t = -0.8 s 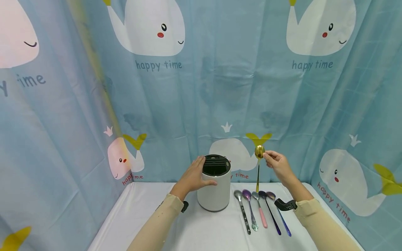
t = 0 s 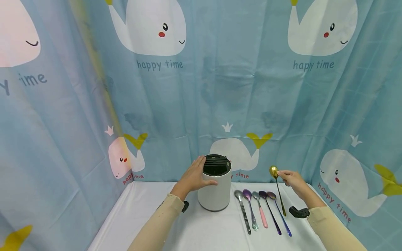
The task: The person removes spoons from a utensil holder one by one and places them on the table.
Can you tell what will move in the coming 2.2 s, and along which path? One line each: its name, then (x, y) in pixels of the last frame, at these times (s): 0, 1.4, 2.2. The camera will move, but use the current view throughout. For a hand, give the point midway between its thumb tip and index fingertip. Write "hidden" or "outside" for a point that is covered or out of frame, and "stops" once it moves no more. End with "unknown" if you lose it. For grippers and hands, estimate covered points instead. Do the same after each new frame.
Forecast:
gold spoon: (278, 189) (287, 209) hidden
right hand: (275, 175) (284, 196) unknown

